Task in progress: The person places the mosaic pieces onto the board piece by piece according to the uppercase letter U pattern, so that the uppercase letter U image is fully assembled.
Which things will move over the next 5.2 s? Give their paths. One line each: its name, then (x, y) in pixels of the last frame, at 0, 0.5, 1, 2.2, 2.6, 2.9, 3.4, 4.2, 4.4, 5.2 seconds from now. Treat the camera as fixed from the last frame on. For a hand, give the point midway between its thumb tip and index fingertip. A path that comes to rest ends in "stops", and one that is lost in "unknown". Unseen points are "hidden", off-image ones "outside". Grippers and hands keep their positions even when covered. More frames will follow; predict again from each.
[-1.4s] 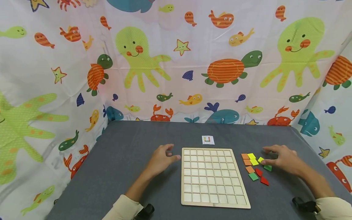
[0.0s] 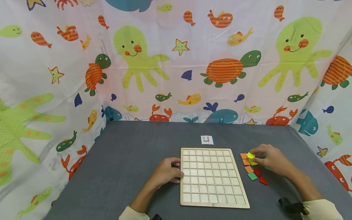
yellow square tile: (251, 155) (235, 156) (223, 156) (199, 157) (196, 158) (194, 158) stops
right hand: (250, 157) (234, 156) (222, 157) (200, 156) (196, 157) (194, 157) (194, 156) (206, 154) (213, 154) (236, 152)

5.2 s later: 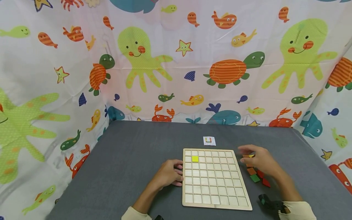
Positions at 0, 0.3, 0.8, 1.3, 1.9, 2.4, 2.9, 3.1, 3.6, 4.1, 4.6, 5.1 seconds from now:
yellow square tile: (256, 164) (256, 164) (256, 164) (255, 164) (257, 163) (252, 161) (241, 160) (237, 159) (229, 161) (218, 162) (205, 163) (198, 165)
right hand: (239, 154) (246, 155) (253, 159) (254, 161) (257, 162) (253, 160) (240, 159) (236, 160) (228, 162) (218, 163) (206, 162) (199, 165)

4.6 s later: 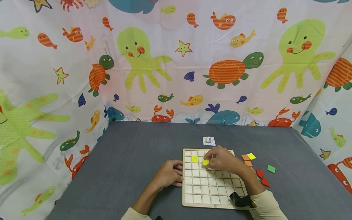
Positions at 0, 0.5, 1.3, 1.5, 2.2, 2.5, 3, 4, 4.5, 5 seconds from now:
yellow square tile: (205, 163) (198, 165) (196, 165) stops
right hand: (206, 162) (199, 165) (197, 164) (197, 164) (202, 162) (208, 160) (222, 153) (246, 153) (250, 155) (253, 156)

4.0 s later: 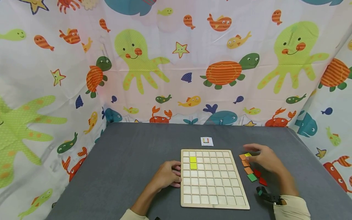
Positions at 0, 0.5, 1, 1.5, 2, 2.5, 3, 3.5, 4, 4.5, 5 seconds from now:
yellow square tile: (248, 155) (248, 155) (251, 158) (251, 158) (246, 156) (234, 157) (221, 159) (208, 162) (199, 168) (195, 172) (195, 173)
right hand: (244, 152) (247, 155) (250, 156) (251, 157) (246, 156) (233, 157) (220, 159) (207, 162) (198, 167) (196, 171) (196, 171)

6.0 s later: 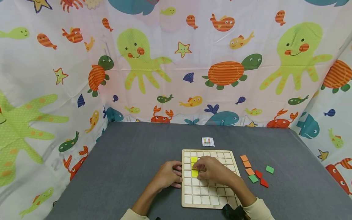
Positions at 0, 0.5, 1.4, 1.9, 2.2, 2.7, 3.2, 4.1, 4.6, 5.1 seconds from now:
red quarter-circle tile: (259, 174) (259, 174) (259, 174) (259, 174) (259, 174) (260, 172) (260, 172) (236, 168) (219, 172) (206, 175)
right hand: (196, 171) (200, 167) (234, 166) (249, 168) (253, 170) (257, 169) (258, 170) (234, 168) (218, 171) (205, 175)

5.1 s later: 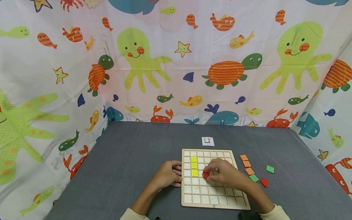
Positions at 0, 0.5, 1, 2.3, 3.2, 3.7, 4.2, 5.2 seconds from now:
red quarter-circle tile: (206, 175) (198, 178) (196, 180) stops
green square tile: (254, 178) (254, 178) (254, 178) (254, 178) (254, 178) (255, 180) (256, 180) (239, 179)
right hand: (205, 174) (197, 178) (196, 179) (211, 175) (245, 176) (251, 177) (254, 180) (237, 179)

